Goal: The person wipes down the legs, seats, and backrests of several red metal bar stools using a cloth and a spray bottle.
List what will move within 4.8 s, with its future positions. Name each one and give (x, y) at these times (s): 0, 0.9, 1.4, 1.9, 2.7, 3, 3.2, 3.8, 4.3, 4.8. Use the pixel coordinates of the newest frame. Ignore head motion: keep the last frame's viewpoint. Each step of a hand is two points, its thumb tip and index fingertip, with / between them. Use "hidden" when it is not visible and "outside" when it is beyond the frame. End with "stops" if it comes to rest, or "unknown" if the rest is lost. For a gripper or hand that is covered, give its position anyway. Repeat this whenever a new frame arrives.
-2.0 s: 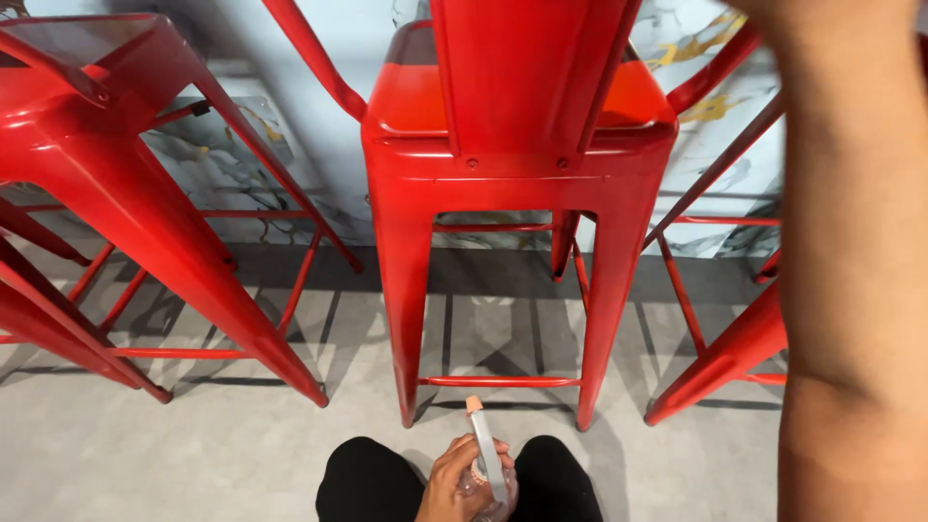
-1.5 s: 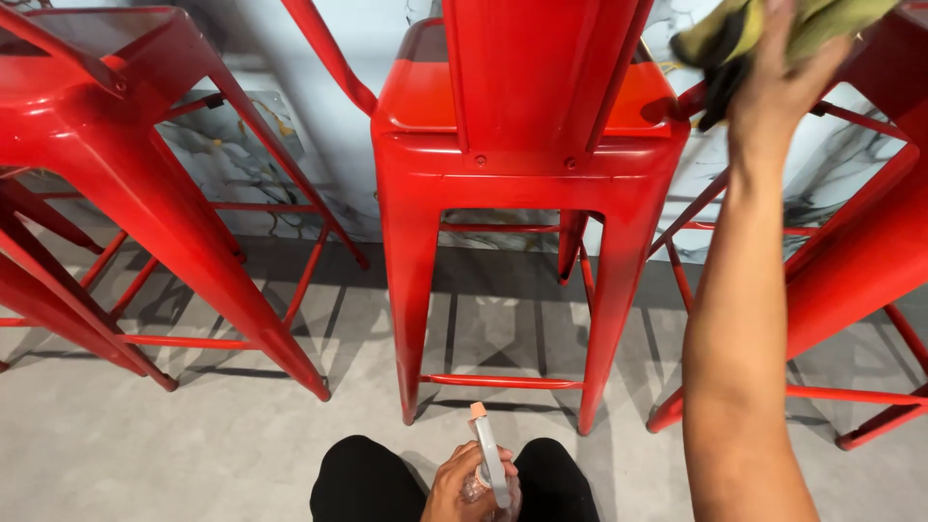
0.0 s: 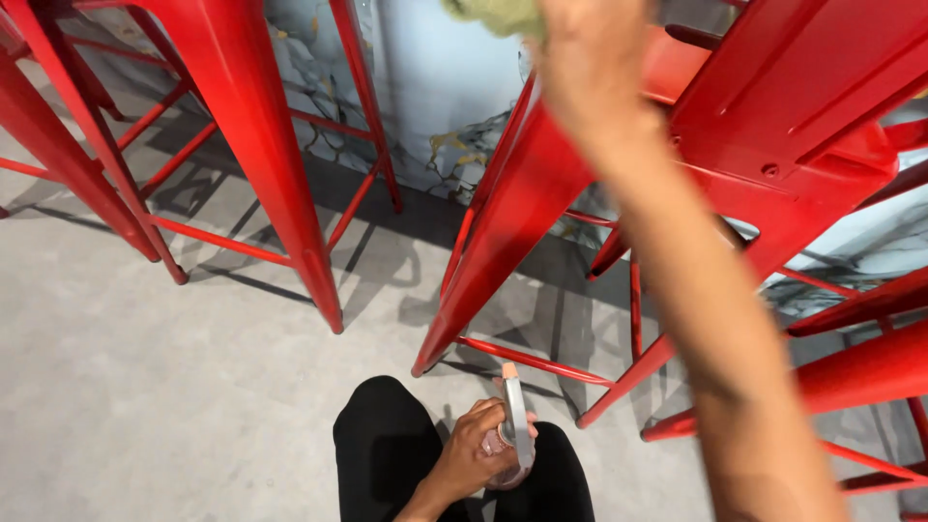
pink spray bottle with grey head: (512, 436) (513, 461) (505, 461) (480, 493) (516, 487) (512, 480) (497, 461) (464, 368) (455, 337) (429, 361)
olive green cleaning cloth: hidden (545, 97) (524, 84) (452, 311) (848, 208) (705, 190) (626, 180) (551, 369) (572, 344) (583, 377)
left hand: (526, 453)/(527, 430) (523, 476)/(534, 443) (517, 473)/(522, 439) (489, 507)/(495, 469) (529, 503)/(536, 468) (519, 495)/(529, 462) (512, 462)/(509, 444) (497, 371)/(475, 345) (463, 350)/(459, 329) (461, 354)/(455, 345)

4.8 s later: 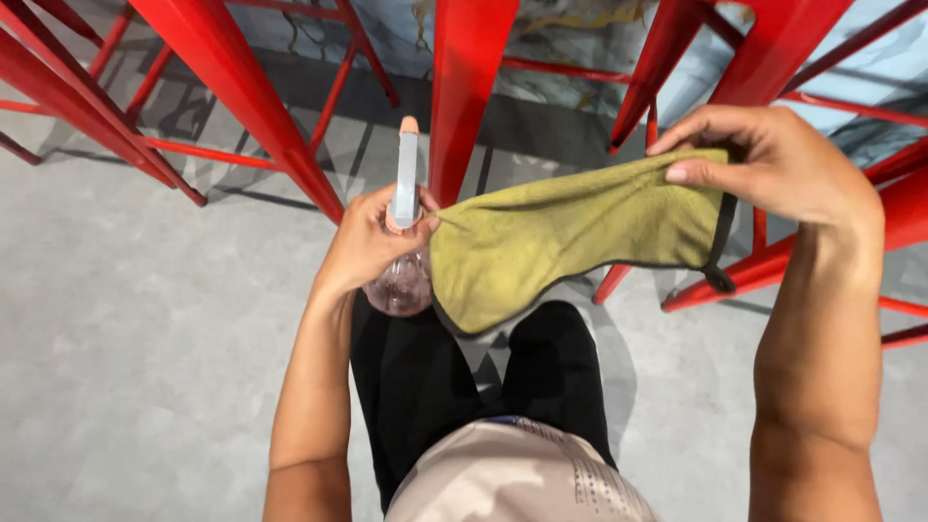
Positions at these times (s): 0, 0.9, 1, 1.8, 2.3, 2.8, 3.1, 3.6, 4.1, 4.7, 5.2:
pink spray bottle with grey head: (403, 232) (483, 215) (502, 218) (517, 227) (495, 213) (485, 202) (475, 207) (413, 237) (403, 269) (396, 292) (367, 303)
olive green cleaning cloth: (573, 232) (563, 234) (567, 233) (552, 264) (540, 244) (529, 248) (532, 236) outside (505, 45) (467, 173) (448, 144)
left hand: (437, 222)/(431, 213) (520, 227)/(517, 179) (517, 234)/(515, 200) (531, 236)/(520, 218) (511, 226)/(516, 202) (514, 216)/(504, 180) (505, 219)/(495, 196) (443, 228)/(436, 208) (435, 260)/(428, 242) (419, 293)/(407, 283) (387, 310)/(372, 287)
right hand: (666, 157)/(659, 138) (572, 212)/(552, 175) (574, 212)/(559, 183) (539, 240)/(534, 189) (564, 230)/(548, 210) (534, 231)/(524, 177) (539, 227)/(525, 189) (587, 33)/outside (509, 77)/(480, 57) (468, 179)/(436, 164) (434, 162)/(420, 139)

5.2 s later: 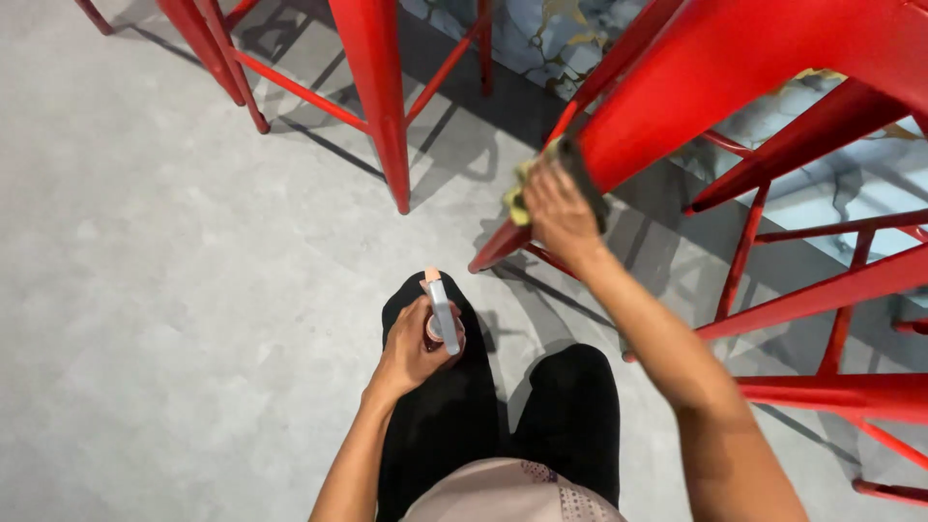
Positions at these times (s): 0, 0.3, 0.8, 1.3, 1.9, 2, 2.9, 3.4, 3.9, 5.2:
pink spray bottle with grey head: (442, 326) (443, 331) (509, 369) (523, 373) (555, 398) (552, 405) (555, 408) (571, 403) (561, 394) (548, 383)
olive green cleaning cloth: (555, 188) (577, 271) (545, 280) (756, 311) (741, 319) (765, 305) outside (860, 279) outside hidden
left hand: (460, 339)/(452, 312) (453, 343)/(452, 308) (527, 384)/(524, 357) (537, 380)/(542, 354) (565, 415)/(572, 388) (567, 419)/(574, 391) (567, 424)/(573, 400) (585, 419)/(591, 398) (573, 412)/(580, 384) (564, 402)/(567, 366)
right hand: (536, 201)/(529, 175) (567, 286)/(562, 267) (536, 291)/(536, 259) (742, 327)/(778, 312) (689, 317)/(730, 301) (714, 307)/(760, 285) (889, 221)/outside (870, 276)/(876, 262) outside unknown

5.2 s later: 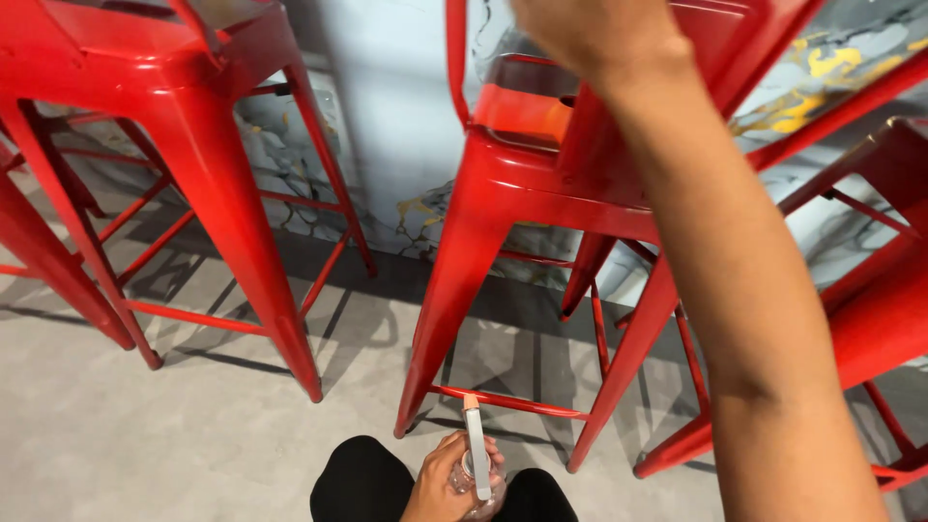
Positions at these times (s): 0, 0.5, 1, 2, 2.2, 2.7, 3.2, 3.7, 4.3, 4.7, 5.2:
pink spray bottle with grey head: (478, 468) (503, 468) (497, 461) (495, 475) (493, 477) (484, 483) (514, 489) (541, 497) (521, 498) (512, 496) (512, 485)
olive green cleaning cloth: hidden (884, 1) (634, 169) (615, 133) (608, 186) (503, 186) (640, 207) (666, 341) (725, 214) (641, 327) (733, 163)
left hand: (497, 481)/(490, 446) (517, 491)/(517, 466) (510, 480)/(510, 454) (513, 495)/(510, 464) (512, 494)/(507, 466) (501, 499)/(499, 468) (525, 500)/(528, 472) (552, 518)/(554, 494) (536, 515)/(539, 485) (527, 517)/(528, 489) (527, 511)/(529, 482)

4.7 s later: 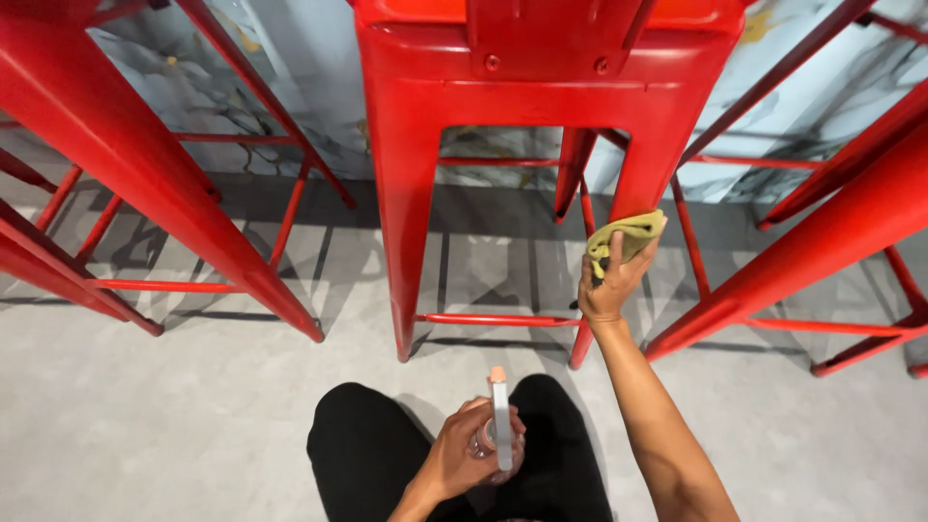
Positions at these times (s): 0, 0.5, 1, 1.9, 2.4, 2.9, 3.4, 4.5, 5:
pink spray bottle with grey head: (499, 435) (501, 422) (510, 428) (508, 433) (505, 438) (505, 436) (489, 441) (509, 442) (518, 439)
olive green cleaning cloth: (624, 241) (722, 18) (692, 34) (709, 69) (624, 239) (673, 145) (617, 139) (619, 253) (692, 138)
left hand: (515, 453)/(515, 425) (517, 444)/(517, 416) (531, 447)/(528, 418) (525, 453)/(525, 422) (524, 454)/(522, 432) (520, 452)/(522, 431) (508, 458)/(506, 425) (533, 459)/(527, 430) (540, 456)/(532, 430)
right hand: (587, 247)/(620, 222) (668, 24)/(667, 4) (651, 10)/(669, 28) (647, 106)/(693, 50) (592, 247)/(626, 218) (614, 181)/(664, 142) (552, 171)/(567, 120) (588, 260)/(608, 242) (688, 130)/(676, 120)

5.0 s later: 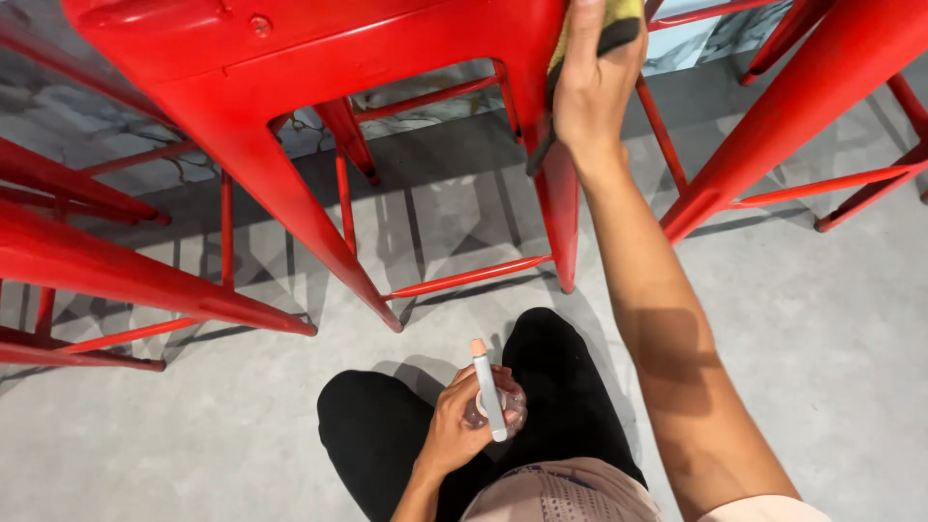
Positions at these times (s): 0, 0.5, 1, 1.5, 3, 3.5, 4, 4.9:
pink spray bottle with grey head: (493, 405) (491, 401) (491, 401) (488, 400) (491, 403) (485, 388) (492, 385) (489, 402)
olive green cleaning cloth: (602, 29) (584, 222) (600, 51) (558, 149) outside outside outside (585, 72)
left hand: (518, 417)/(508, 391) (516, 414)/(507, 390) (508, 416)/(504, 387) (506, 416)/(501, 386) (515, 417)/(508, 388) (502, 404)/(499, 379) (511, 396)/(503, 373) (514, 413)/(504, 387)
right hand: (590, 21)/(581, 9) (585, 220)/(575, 215) (548, 102)/(579, 55) (521, 174)/(536, 132) outside unknown

